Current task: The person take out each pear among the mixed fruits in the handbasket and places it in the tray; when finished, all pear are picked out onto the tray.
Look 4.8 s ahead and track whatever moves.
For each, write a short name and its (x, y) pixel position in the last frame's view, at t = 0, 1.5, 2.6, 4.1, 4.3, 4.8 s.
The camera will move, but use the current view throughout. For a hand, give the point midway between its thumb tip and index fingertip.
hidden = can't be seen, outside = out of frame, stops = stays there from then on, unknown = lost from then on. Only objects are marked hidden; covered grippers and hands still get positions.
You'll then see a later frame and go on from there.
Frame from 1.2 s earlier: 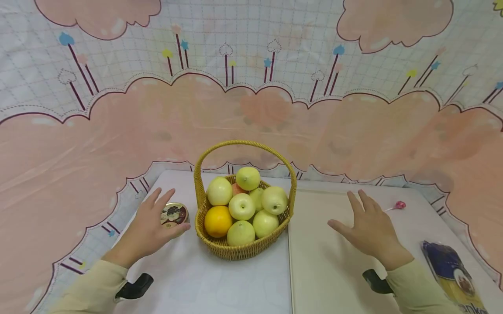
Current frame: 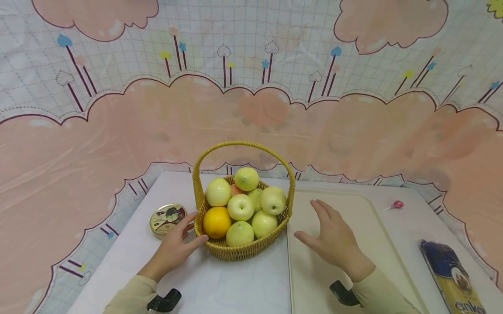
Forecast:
right hand: (299, 216) (283, 210) (254, 225) (232, 228) stops

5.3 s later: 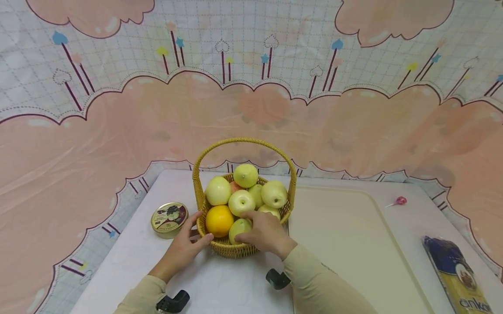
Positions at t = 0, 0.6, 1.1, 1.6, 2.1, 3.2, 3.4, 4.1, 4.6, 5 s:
yellow-green pear: (240, 231) (240, 231) (240, 231) (245, 227) (254, 221) (268, 219) (271, 221) (306, 210) (313, 203) (311, 197)
right hand: (233, 227) (229, 228) (229, 228) (235, 220) (246, 212) (260, 214) (264, 215) (301, 205) (307, 198) (305, 192)

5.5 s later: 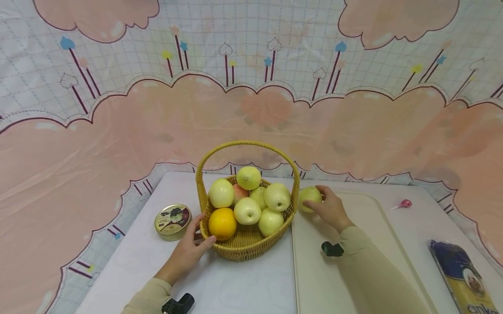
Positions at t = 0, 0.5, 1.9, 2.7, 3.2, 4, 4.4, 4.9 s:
yellow-green pear: (310, 200) (308, 199) (303, 194) stops
right hand: (305, 193) (303, 193) (298, 190) (299, 187) (300, 185) (309, 187) (299, 201) (286, 208)

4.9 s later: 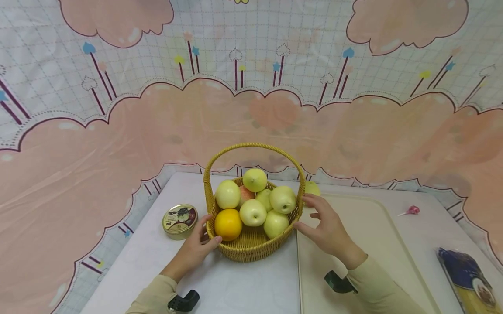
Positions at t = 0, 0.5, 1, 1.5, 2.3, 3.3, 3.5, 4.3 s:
pale yellow pear: (252, 213) (252, 213) (252, 213) (253, 213) hidden (251, 211) (250, 211) (269, 217)
right hand: (292, 211) (275, 215) (251, 214) (244, 212) unknown

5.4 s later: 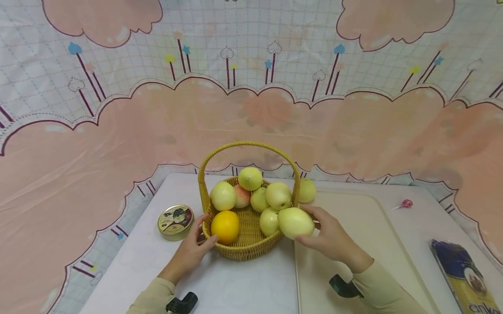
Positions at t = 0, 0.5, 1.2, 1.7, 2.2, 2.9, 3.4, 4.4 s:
pale yellow pear: (296, 223) (299, 233) (310, 226) (326, 210) (335, 200) (346, 194) (351, 194) (353, 193)
right hand: (292, 221) (289, 231) (301, 225) (319, 207) (330, 196) (342, 188) (348, 186) (354, 187)

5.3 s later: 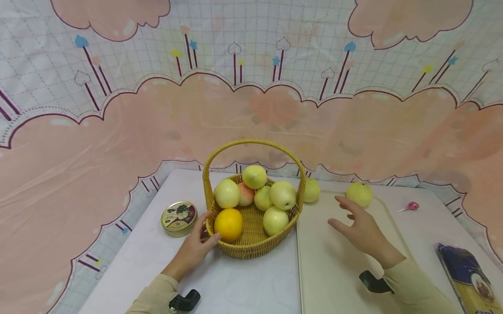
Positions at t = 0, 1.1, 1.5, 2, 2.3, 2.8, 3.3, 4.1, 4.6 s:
pale yellow pear: (283, 195) (283, 195) (283, 195) (282, 195) (279, 196) (275, 195) stops
right hand: (326, 208) (277, 201) (275, 194) (274, 194) (272, 196) (271, 194) (268, 193) stops

